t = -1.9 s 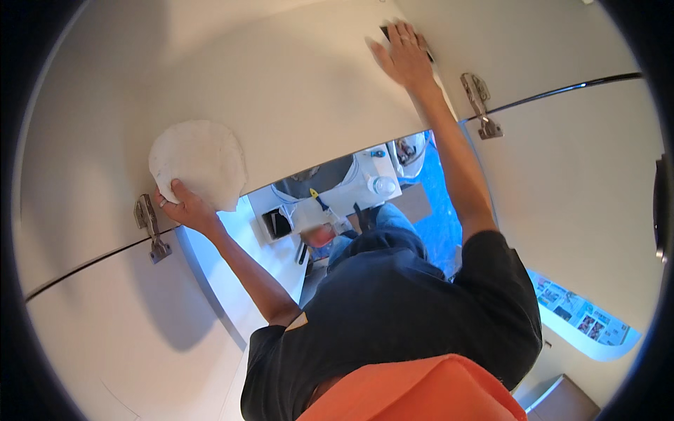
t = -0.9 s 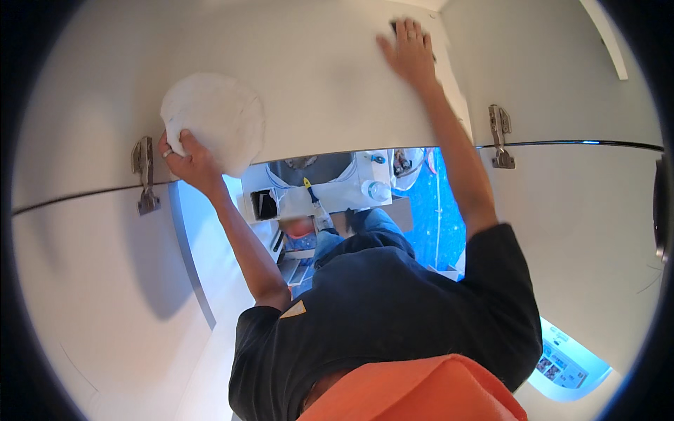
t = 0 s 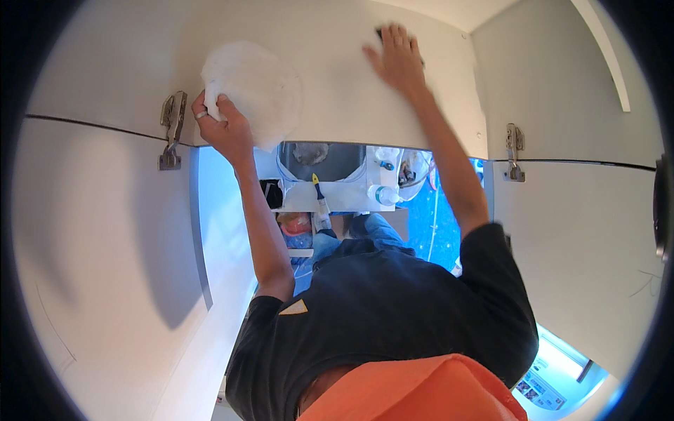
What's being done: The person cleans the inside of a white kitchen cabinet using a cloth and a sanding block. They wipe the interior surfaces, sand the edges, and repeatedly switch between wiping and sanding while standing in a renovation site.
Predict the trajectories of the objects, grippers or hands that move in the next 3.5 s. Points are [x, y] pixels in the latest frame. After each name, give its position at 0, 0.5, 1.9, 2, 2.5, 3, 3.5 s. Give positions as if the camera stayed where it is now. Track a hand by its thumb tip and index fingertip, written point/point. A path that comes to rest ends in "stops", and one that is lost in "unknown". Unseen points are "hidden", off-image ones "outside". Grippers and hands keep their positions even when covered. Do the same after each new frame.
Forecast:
dark sanding block: [399, 48] [386, 74] [331, 17] [263, 19] [349, 15] [386, 18] [365, 15]
right hand: [365, 56]/[388, 32] [351, 65]/[370, 39] [321, 32]/[318, 10] [269, 36]/[264, 16] [341, 28]/[330, 7] [364, 26]/[350, 5] [352, 26]/[340, 4]

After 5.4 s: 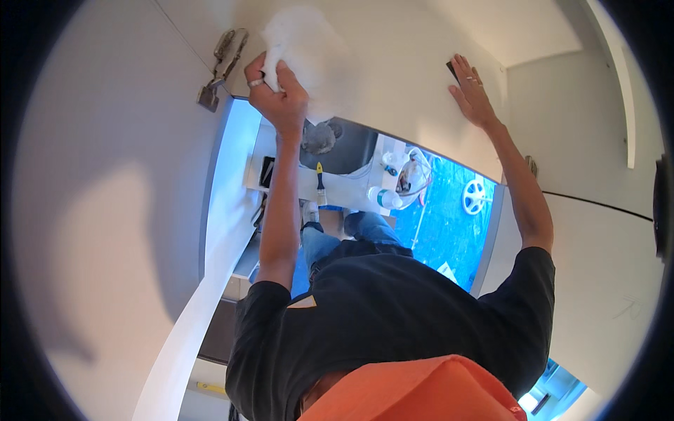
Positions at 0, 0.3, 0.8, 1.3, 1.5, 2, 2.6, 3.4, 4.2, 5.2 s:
white cloth: [307, 60] [304, 55] [306, 62] [339, 169] [353, 182] [350, 169] [318, 186] [307, 187] [302, 198] [313, 181]
dark sanding block: [457, 73] [329, 15] [331, 31] [333, 48] [348, 69] [321, 78] [314, 90] outside [444, 39] [312, 19]
left hand: [279, 59]/[272, 52] [277, 58]/[267, 51] [280, 64]/[271, 55] [320, 166]/[320, 154] [336, 179]/[337, 167] [334, 166]/[334, 155] [312, 177]/[309, 165] [300, 182]/[297, 172] [292, 191]/[290, 182] [304, 171]/[302, 160]
right hand: [439, 73]/[439, 49] [342, 35]/[333, 9] [336, 45]/[327, 14] [335, 76]/[332, 43] [343, 90]/[338, 56] [322, 109]/[315, 70] [299, 105]/[284, 72] [293, 13]/outside [424, 34]/[433, 18] [302, 30]/[318, 11]

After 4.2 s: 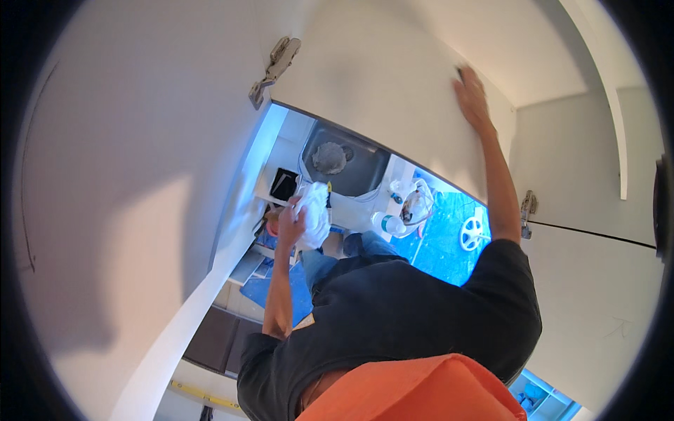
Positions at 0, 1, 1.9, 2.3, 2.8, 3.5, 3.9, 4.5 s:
white cloth: [312, 215] [324, 200] [331, 213] [344, 208] [338, 210] [326, 210] [328, 219] [306, 227]
dark sanding block: [462, 79] [349, 45] [457, 144] [413, 120] [414, 113] [443, 78] [449, 170] [393, 206]
left hand: [303, 207]/[302, 198] [318, 189]/[316, 179] [327, 201]/[326, 193] [337, 198]/[336, 187] [331, 200]/[331, 191] [322, 198]/[323, 190] [325, 208]/[327, 199] [299, 217]/[298, 209]
right hand: [445, 73]/[454, 59] [339, 54]/[354, 38] [423, 135]/[436, 113] [390, 127]/[399, 100] [392, 109]/[406, 87] [423, 83]/[441, 69] [437, 181]/[449, 155] [400, 207]/[399, 192]

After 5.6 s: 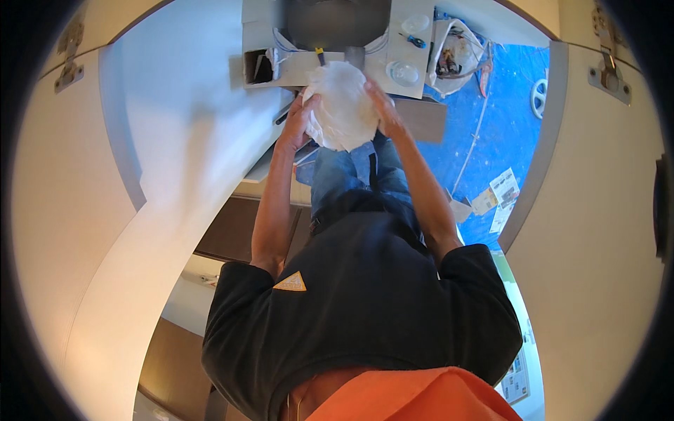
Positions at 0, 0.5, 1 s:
white cloth: [340, 106] [411, 118] [410, 122]
left hand: [317, 96]/[321, 87] [394, 131]/[396, 123] [415, 152]/[415, 131]
right hand: [361, 90]/[357, 81] [420, 128]/[422, 116] [422, 121]/[408, 110]

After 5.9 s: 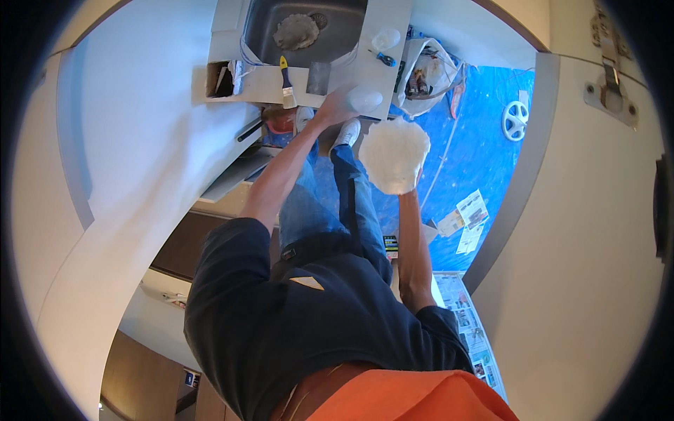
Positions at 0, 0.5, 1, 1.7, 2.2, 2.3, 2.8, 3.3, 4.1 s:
left hand: [361, 113]/[357, 87] [367, 105]/[360, 80] [302, 125]/[285, 99] [123, 26]/[102, 23] unknown

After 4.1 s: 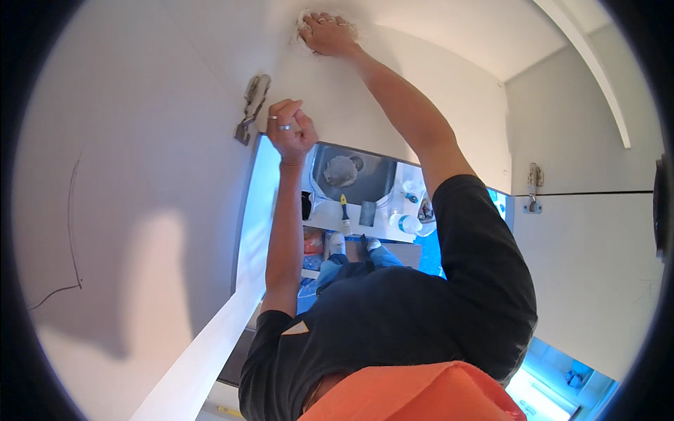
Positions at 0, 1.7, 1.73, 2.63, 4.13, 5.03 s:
white cloth: [324, 32] [385, 66] [367, 66] [350, 62] [358, 136] [477, 173]
left hand: [296, 109]/[298, 99] [303, 216]/[301, 209] [307, 210]/[306, 203] [310, 210]/[310, 204] [307, 230]/[305, 220] [320, 224]/[323, 217]
right hand: [307, 33]/[310, 19] [381, 75]/[376, 62] [361, 74]/[359, 59] [317, 65]/[323, 47] [339, 138]/[327, 115] [455, 171]/[464, 149]

